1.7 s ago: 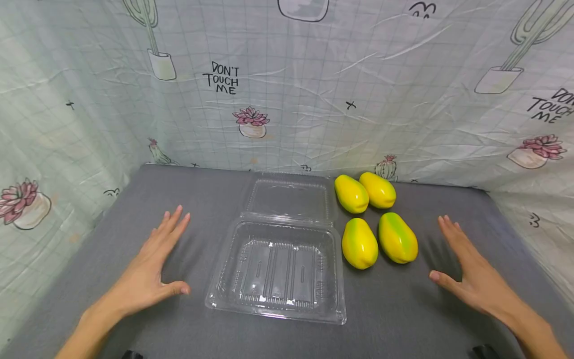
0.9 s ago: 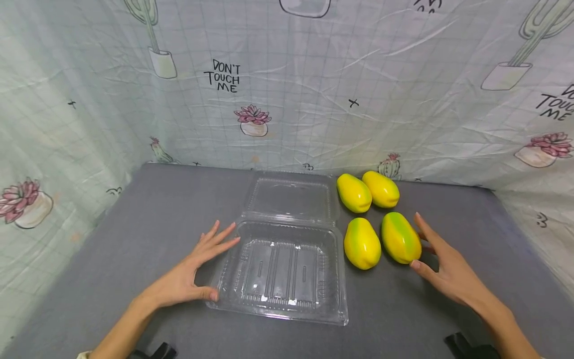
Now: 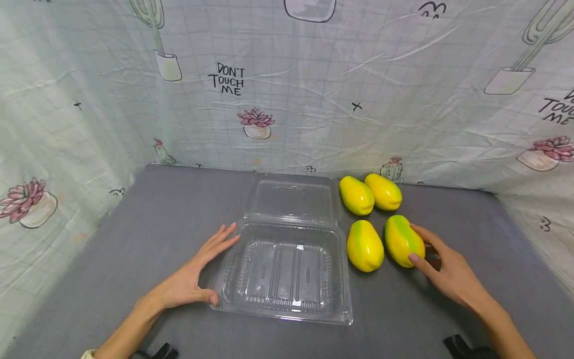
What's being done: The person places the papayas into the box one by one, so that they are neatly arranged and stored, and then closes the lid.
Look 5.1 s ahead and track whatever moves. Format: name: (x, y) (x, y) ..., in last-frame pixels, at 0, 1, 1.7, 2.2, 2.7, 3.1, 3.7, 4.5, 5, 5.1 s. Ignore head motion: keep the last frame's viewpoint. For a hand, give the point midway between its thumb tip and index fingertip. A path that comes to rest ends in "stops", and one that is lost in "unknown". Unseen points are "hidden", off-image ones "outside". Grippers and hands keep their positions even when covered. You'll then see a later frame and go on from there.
yellow-green papaya: (404, 241) (409, 242) (412, 229) (380, 219) (342, 217) (311, 224) (287, 230) (267, 239) (263, 242) (263, 242)
right hand: (409, 241) (415, 236) (420, 231) (390, 228) (350, 227) (318, 233) (290, 237) (268, 245) (264, 247) (264, 247)

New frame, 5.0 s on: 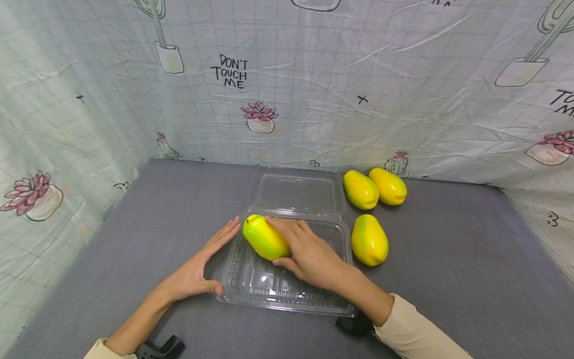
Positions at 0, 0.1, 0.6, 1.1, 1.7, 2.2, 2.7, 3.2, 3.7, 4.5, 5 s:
right hand: (268, 242) (267, 243) (266, 242) (266, 242) (268, 242) (271, 240) (290, 234) (331, 223) (362, 224) (370, 230) (366, 234)

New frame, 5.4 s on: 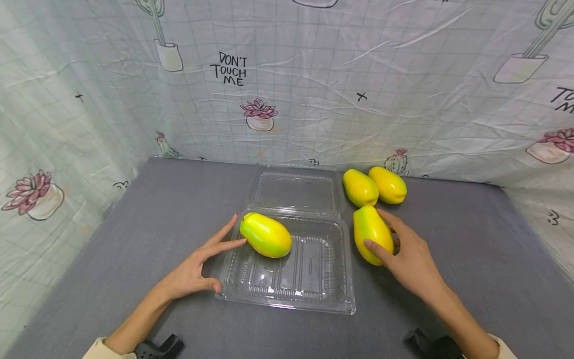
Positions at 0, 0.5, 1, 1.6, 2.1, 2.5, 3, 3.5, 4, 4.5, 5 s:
yellow-green papaya: (373, 235) (362, 218) (335, 220) (301, 231) (277, 243) (262, 254) (255, 263) (254, 268) stops
right hand: (371, 227) (363, 215) (334, 220) (297, 234) (272, 247) (259, 260) (252, 269) (249, 272) (251, 271) (254, 269) unknown

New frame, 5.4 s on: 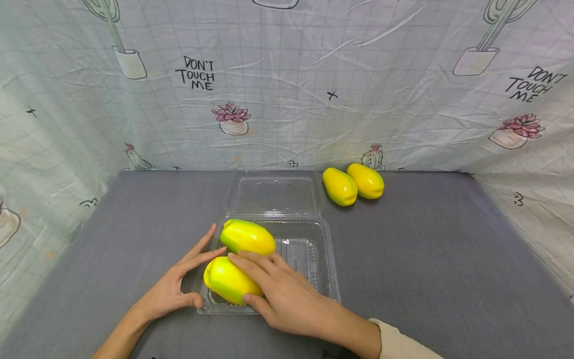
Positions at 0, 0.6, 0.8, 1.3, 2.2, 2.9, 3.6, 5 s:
yellow papaya: (367, 182) (367, 182) (367, 182) (367, 182) (367, 182) (367, 182) (360, 182) (371, 171)

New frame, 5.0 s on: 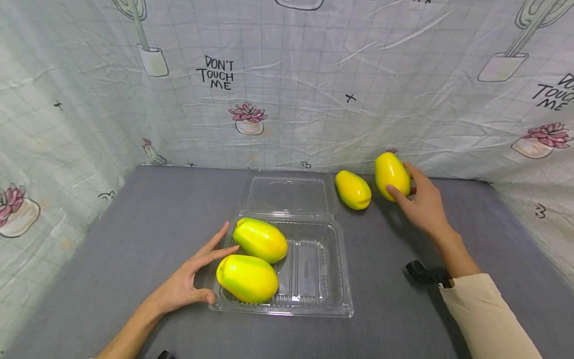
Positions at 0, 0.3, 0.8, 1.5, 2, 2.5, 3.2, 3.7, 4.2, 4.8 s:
yellow papaya: (392, 177) (392, 173) (381, 177) (352, 193) (329, 212) (317, 227) (309, 236) (307, 240) stops
right hand: (395, 174) (396, 174) (384, 181) (359, 199) (334, 218) (321, 232) (312, 240) (309, 242) stops

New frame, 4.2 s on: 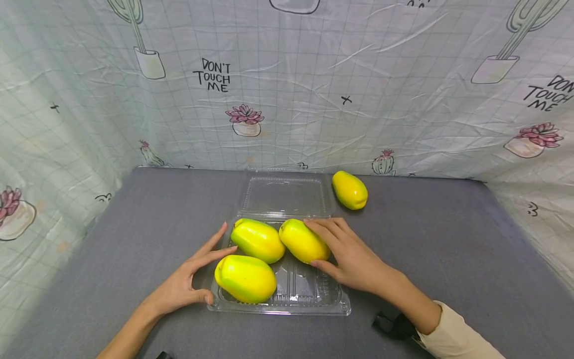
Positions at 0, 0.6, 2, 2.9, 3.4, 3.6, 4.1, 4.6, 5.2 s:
right hand: (306, 243) (306, 245) (357, 188) (364, 181) (356, 181) (354, 182) (352, 186) (354, 189) (356, 189)

